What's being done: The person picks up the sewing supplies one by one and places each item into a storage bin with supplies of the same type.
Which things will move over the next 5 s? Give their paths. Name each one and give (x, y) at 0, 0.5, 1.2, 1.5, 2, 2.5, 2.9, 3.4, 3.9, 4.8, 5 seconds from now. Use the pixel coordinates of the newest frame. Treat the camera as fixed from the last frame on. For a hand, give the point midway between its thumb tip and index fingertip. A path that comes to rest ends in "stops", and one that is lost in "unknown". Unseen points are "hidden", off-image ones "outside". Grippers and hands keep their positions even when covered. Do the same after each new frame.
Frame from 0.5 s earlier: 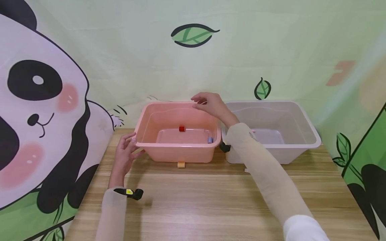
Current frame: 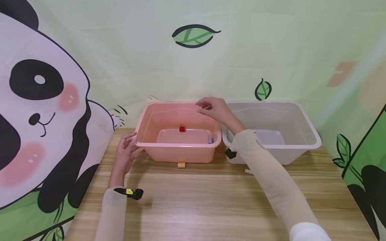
right hand: (194, 109) (195, 114) (193, 121) (193, 124) (191, 133) (188, 143) (186, 152) (184, 162) stops

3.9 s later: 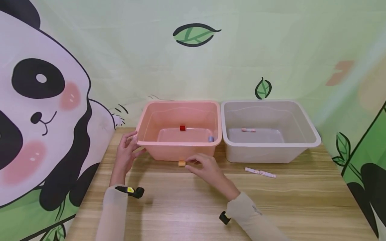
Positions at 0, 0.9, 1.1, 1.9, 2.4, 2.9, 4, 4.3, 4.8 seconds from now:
right hand: (184, 161) (183, 162) (184, 163) (177, 165) (177, 166) (180, 166) (183, 164) stops

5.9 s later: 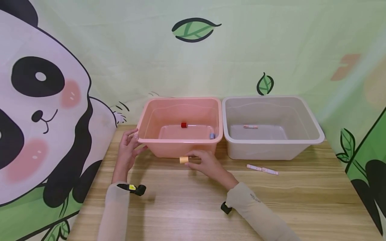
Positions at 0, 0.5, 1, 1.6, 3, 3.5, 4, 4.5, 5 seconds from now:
orange thread spool: (184, 160) (183, 159) (184, 157) (186, 154) (191, 140) (193, 136) (193, 133) (195, 129) (196, 126)
right hand: (184, 157) (182, 157) (183, 155) (184, 151) (188, 139) (191, 135) (191, 133) (193, 130) (195, 127)

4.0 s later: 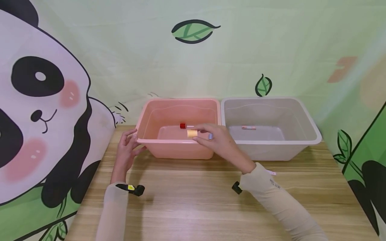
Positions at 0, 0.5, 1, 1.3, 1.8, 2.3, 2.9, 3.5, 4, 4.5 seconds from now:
orange thread spool: (192, 134) (194, 130) (195, 126) (195, 125) (196, 122) (197, 119) (198, 116) (199, 112) (197, 111) (196, 109)
right hand: (190, 133) (192, 130) (194, 128) (195, 126) (195, 124) (196, 120) (197, 117) (197, 114) (196, 112) (194, 112)

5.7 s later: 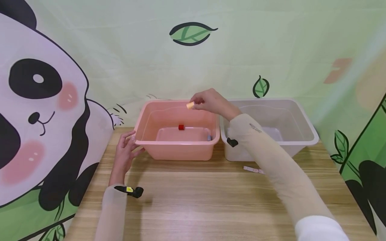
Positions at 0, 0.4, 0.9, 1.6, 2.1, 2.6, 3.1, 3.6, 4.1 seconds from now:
orange thread spool: (190, 105) (192, 105) (193, 104) (193, 99) (191, 99) (198, 117) (206, 134) stops

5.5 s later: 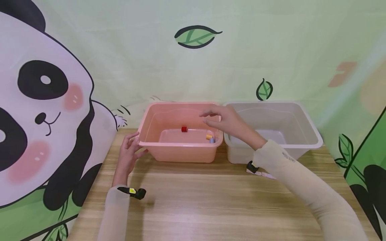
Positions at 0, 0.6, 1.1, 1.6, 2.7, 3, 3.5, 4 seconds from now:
right hand: (199, 119) (204, 129) (209, 136) (216, 143) (231, 155) (237, 160) (249, 165) (256, 165)

